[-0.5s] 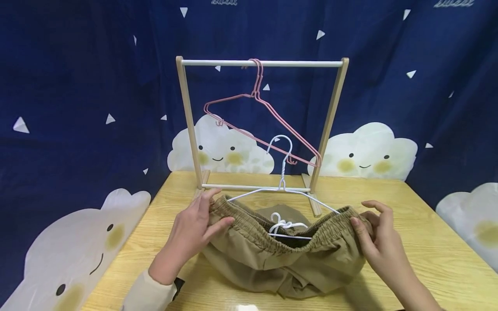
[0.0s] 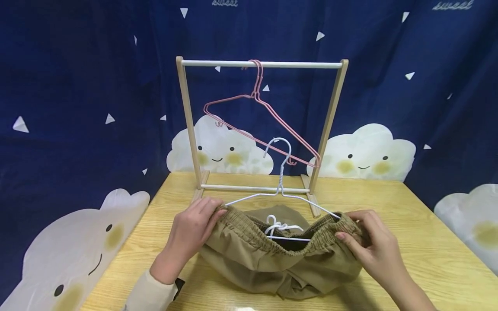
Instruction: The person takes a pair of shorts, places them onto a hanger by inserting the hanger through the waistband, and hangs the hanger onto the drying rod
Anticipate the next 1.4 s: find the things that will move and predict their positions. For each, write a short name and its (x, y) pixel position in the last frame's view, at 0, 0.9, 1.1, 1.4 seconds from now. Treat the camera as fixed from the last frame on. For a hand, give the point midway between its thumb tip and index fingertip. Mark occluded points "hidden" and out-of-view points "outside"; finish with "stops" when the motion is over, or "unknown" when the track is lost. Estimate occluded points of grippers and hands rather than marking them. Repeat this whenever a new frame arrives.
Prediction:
khaki shorts: (282, 263) (283, 263) (291, 242) (316, 200)
white wire hanger: (280, 193) (282, 195) (305, 163) (342, 94)
left hand: (226, 210) (231, 219) (219, 193) (215, 189)
right hand: (344, 224) (346, 225) (381, 202) (423, 158)

